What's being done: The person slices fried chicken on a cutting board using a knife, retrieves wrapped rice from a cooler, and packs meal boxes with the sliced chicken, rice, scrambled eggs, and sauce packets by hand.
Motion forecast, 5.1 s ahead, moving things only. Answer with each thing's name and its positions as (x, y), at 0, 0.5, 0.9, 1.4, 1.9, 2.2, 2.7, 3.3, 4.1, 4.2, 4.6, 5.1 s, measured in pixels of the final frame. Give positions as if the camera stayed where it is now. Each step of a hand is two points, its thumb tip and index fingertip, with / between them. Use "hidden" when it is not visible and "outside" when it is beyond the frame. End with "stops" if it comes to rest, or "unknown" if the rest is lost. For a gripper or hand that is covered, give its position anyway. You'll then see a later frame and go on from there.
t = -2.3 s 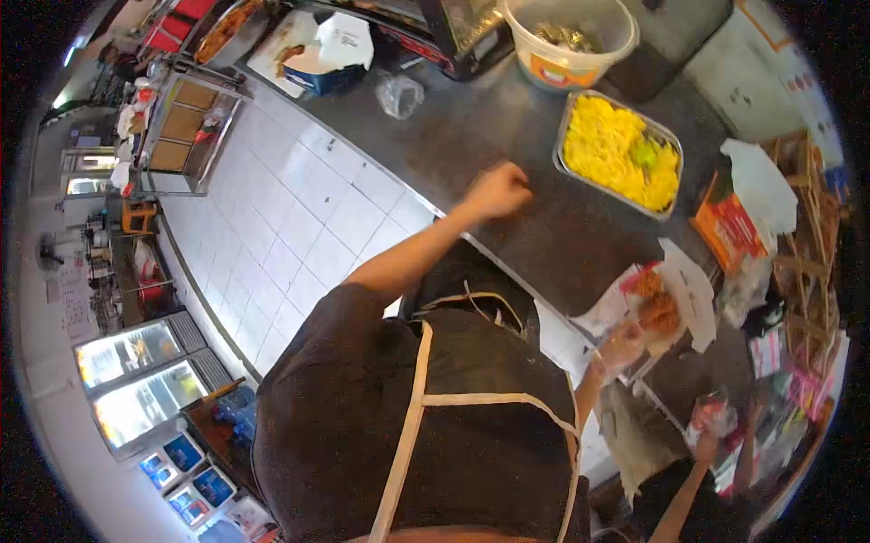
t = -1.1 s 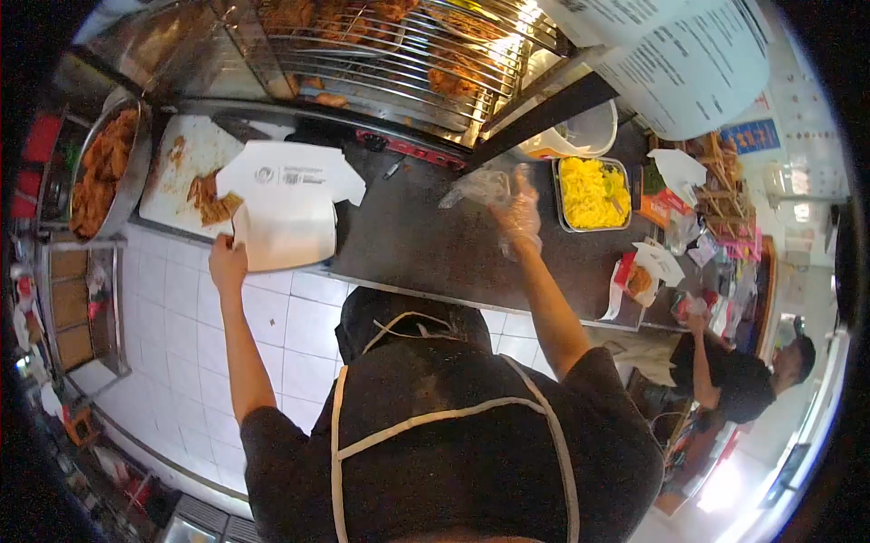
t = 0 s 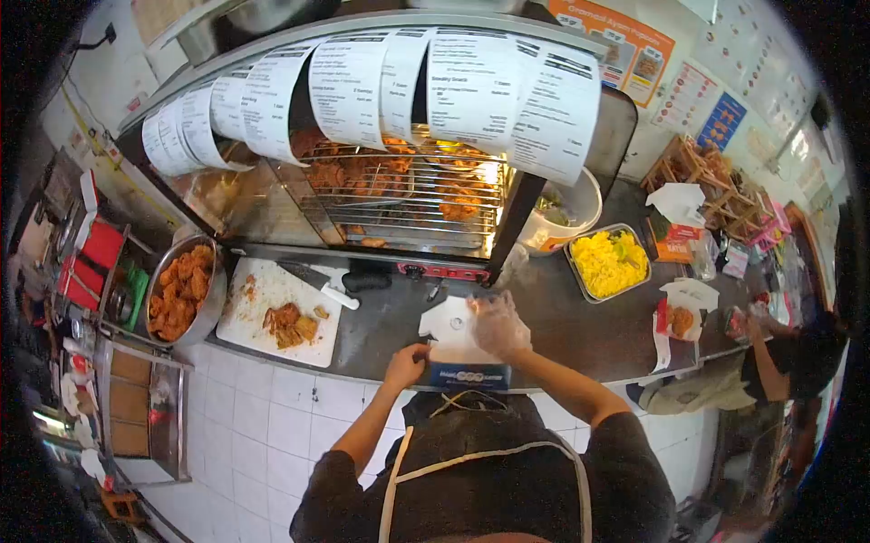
blue and white meal box: (466, 356) (501, 362) (532, 363) (560, 356) (542, 313) (540, 306) stops
blue and white meal box: (466, 353) (501, 359) (532, 360) (565, 353) (644, 334) (616, 318) (615, 325) stops
sliced golden chicken cutlet: (290, 334) (290, 334) (290, 334) (290, 334) (290, 334) (290, 334) (290, 334) (290, 334) (302, 327) (322, 322) (545, 293) (563, 295)
left hand: (424, 360)/(426, 349) (479, 350)/(477, 356) (512, 355)/(511, 359) (591, 348)/(590, 325) (541, 291)/(544, 283) (549, 274)/(553, 268) (342, 465)/(346, 462) (295, 495)/(299, 493) (238, 390)/(242, 392) (249, 397)/(252, 399) (282, 404)/(285, 401) (291, 425)/(291, 421)
right hand: (483, 329)/(478, 303) (505, 350)/(518, 302) (547, 329)/(550, 323) (622, 334)/(623, 330) (678, 293)/(678, 289) (643, 290)/(644, 281) (349, 395)/(356, 379) (265, 331)/(287, 306) (286, 329)/(298, 325) (299, 323)/(309, 320) (525, 299)/(532, 299) (272, 326)/(286, 304)

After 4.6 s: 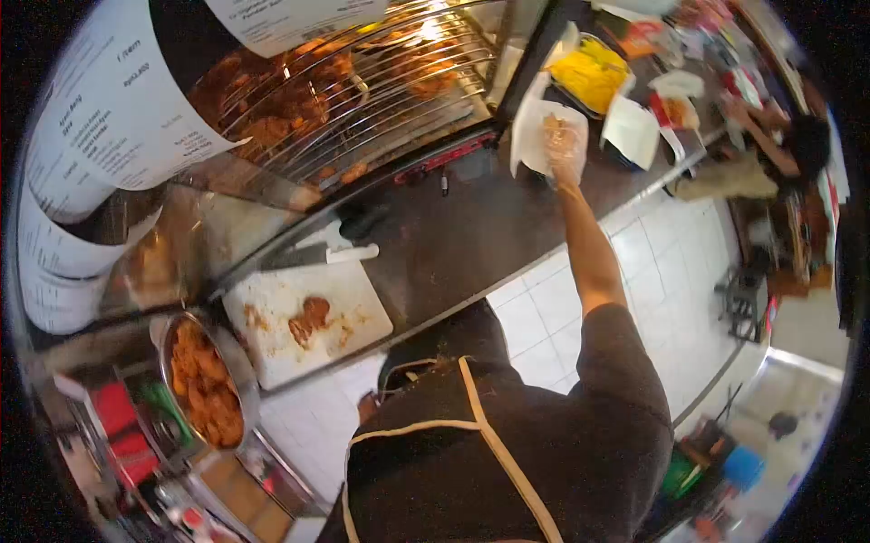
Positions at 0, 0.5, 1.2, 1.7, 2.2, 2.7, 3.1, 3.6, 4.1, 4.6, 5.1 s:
blue and white meal box: (546, 138) (546, 138) (546, 138) (546, 138) (557, 124) (569, 127) stops
blue and white meal box: (629, 133) (629, 133) (629, 133) (629, 133) (640, 120) (622, 164) (617, 169) stops
sliced golden chicken cutlet: (553, 126) (570, 123) stops
sliced dark fried chicken: (310, 319) (310, 319) (342, 296) (651, 192) (616, 165) stops
small green wrapped packet: hidden hidden hidden hidden hidden hidden hidden hidden (546, 33) (606, 181) (608, 191)
small green wrapped packet: hidden hidden hidden hidden hidden hidden hidden hidden (579, 16) (604, 54) (628, 101)
lime green scoop: (595, 58) (595, 58) (595, 58) (595, 58) (595, 58) (595, 58) (595, 58) (596, 56) (610, 90) (624, 134) (635, 188)
left hand: (369, 394)/(368, 388) (392, 406)/(387, 401) (371, 408)/(379, 405) (532, 243)/(527, 238) (605, 152)/(595, 135) (599, 170)/(606, 153) (606, 79)/(605, 65) (526, 45)/(505, 28) (582, 23)/(570, 20) (619, 179)/(615, 174) (631, 208)/(630, 196)
right hand: (550, 142)/(556, 138) (316, 344)/(311, 309) (325, 287)/(326, 288) (659, 171)/(650, 174) (643, 146)/(645, 141) (620, 206)/(621, 202) (644, 71)/(646, 75) (604, 58)/(601, 59) (605, 57)/(596, 42) (619, 54)/(612, 52) (643, 184)/(632, 173)

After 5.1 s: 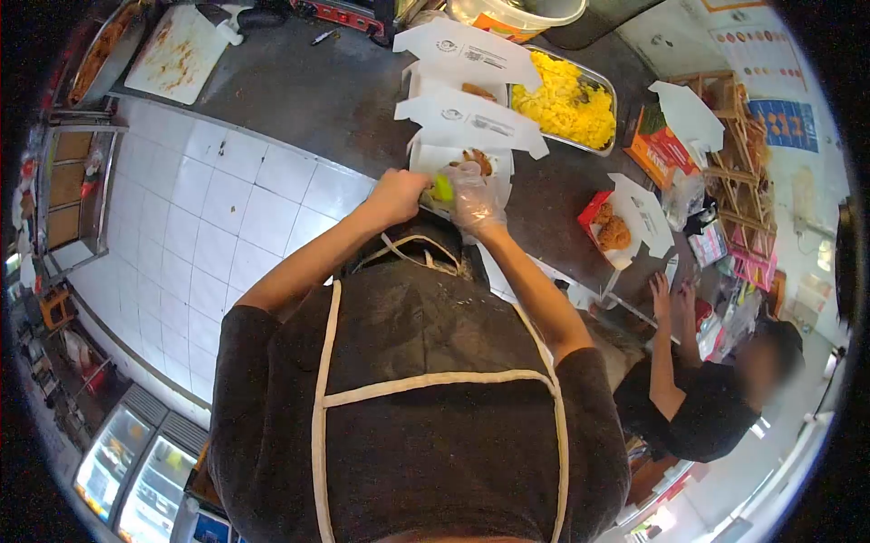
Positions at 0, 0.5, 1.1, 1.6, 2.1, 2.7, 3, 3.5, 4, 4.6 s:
small green wrapped packet: (464, 39) (399, 95) (459, 94) (467, 86) (455, 83) (438, 80) (438, 80) hidden hidden hidden
lime green scoop: (442, 187) (521, 168) (604, 107) hidden hidden (445, 105) (487, 87) (559, 67) hidden hidden
portion of scrambled egg: hidden hidden hidden hidden hidden (454, 92) (466, 72) hidden hidden hidden
left hand: (414, 197)/(426, 188) (415, 101)/(410, 97) (444, 96)/(459, 91) (473, 74)/(463, 97) (460, 98)/(430, 123) (469, 145)/(460, 125) (445, 106)/(457, 95) (237, 183)/(241, 175) (123, 206)/(123, 203) (132, 254)/(133, 254)
right hand: (453, 194)/(452, 169) (518, 179)/(520, 156) (599, 114)/(613, 102) (554, 75)/(575, 64) (601, 83)/(598, 86) (468, 118)/(452, 91) (505, 105)/(492, 75) (575, 76)/(582, 66) (112, 103)/(121, 106) unknown

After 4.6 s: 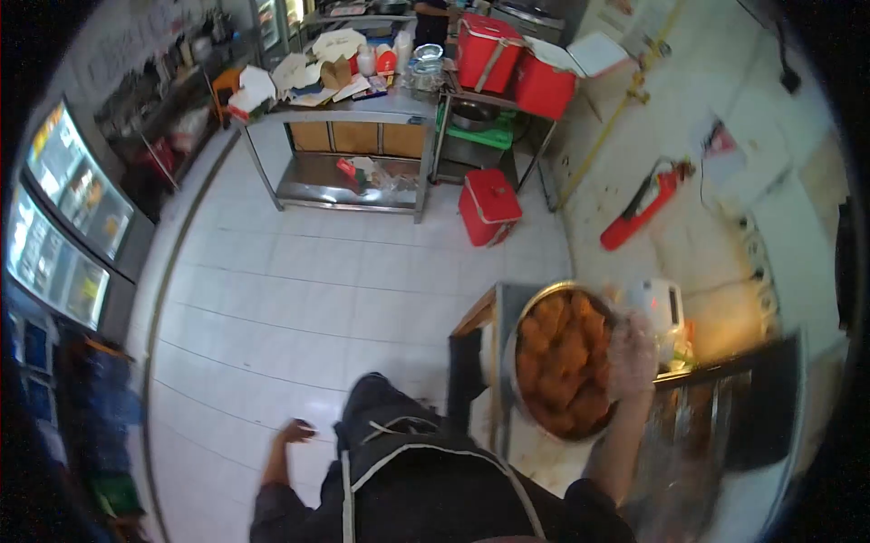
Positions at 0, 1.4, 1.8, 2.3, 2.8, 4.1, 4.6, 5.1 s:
white wrapped rice ball: hidden (555, 61) (562, 71) (561, 76) (564, 66) (411, 291) (361, 489) outside
white wrapped rice ball: hidden (556, 71) (556, 71) (552, 74) (556, 67) (398, 286) (347, 467) outside
left hand: (305, 425)/(304, 418) (555, 63)/(557, 56) (555, 68)/(558, 69) (556, 73)/(561, 77) (560, 65)/(567, 67) (405, 275)/(407, 306) (356, 499)/(361, 498) outside
right hand: (633, 318)/(631, 318) (533, 178)/(534, 182) (528, 158)/(527, 163) (530, 162)/(531, 168) (532, 170)/(531, 175) (365, 308)/(379, 319) (345, 498)/(355, 498) outside

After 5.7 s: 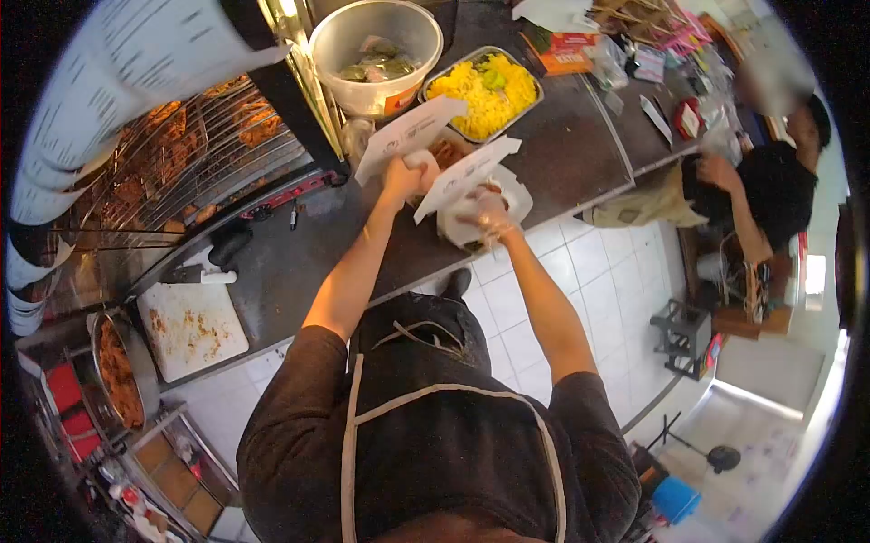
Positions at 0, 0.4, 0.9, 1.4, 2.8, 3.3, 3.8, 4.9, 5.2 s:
blue and white meal box: (424, 156) (424, 156) (424, 156) (424, 156) (424, 156) (424, 156) (424, 156) (558, 196) (593, 162)
blue and white meal box: (483, 206) (483, 206) (483, 206) (483, 206) (506, 198) (622, 145) (639, 126) (645, 132) (645, 132)
white order receipt: hidden hidden hidden hidden (510, 204) (645, 134) (655, 152) (658, 136) (658, 136)
left hand: (420, 168)/(404, 157) (275, 233)/(269, 227) (46, 366)/(49, 375) unknown
right hand: (464, 211)/(474, 192) (529, 163)/(532, 162) (540, 123)/(541, 122) (559, 225)/(563, 221) (541, 188)/(541, 189) (641, 156)/(643, 160) (651, 144)/(650, 142) (578, 12)/(581, 11) (655, 46)/(654, 50)

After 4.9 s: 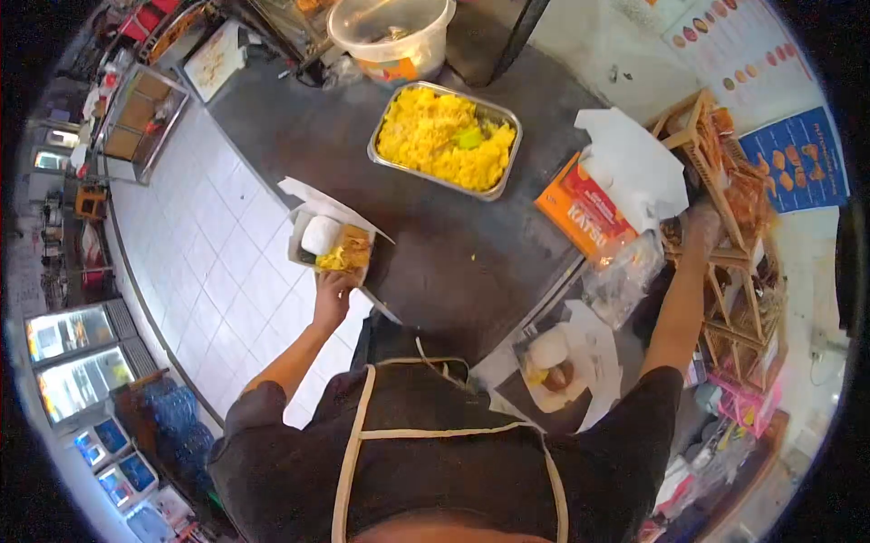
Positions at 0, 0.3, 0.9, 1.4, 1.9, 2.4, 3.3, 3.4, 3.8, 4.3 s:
blue and white meal box: (330, 244) (405, 283) (415, 276) (416, 280) (436, 282) (476, 269) stops
dark sauce packet: hidden (683, 305) (496, 392) (484, 388) hidden hidden hidden hidden hidden hidden
dark sauce packet: hidden (683, 317) (533, 337) (426, 342) hidden hidden hidden hidden hidden hidden
left hand: (352, 285)/(355, 279) (398, 329)/(406, 326) (429, 232)/(422, 226) (406, 248)/(400, 244) (383, 270)/(396, 238) (197, 196)/(202, 192) (174, 129)/(176, 126) (169, 109)/(173, 105) (177, 93)/(181, 97) (173, 118)/(175, 123)
right hand: (669, 209)/(676, 215) (669, 317)/(665, 323) (501, 414)/(507, 408) (415, 336)/(420, 335) (433, 326)/(437, 323) (205, 197)/(211, 197) (166, 79)/(166, 82) (169, 77)/(170, 80) (163, 97)/(165, 97) (166, 53)/(179, 54)

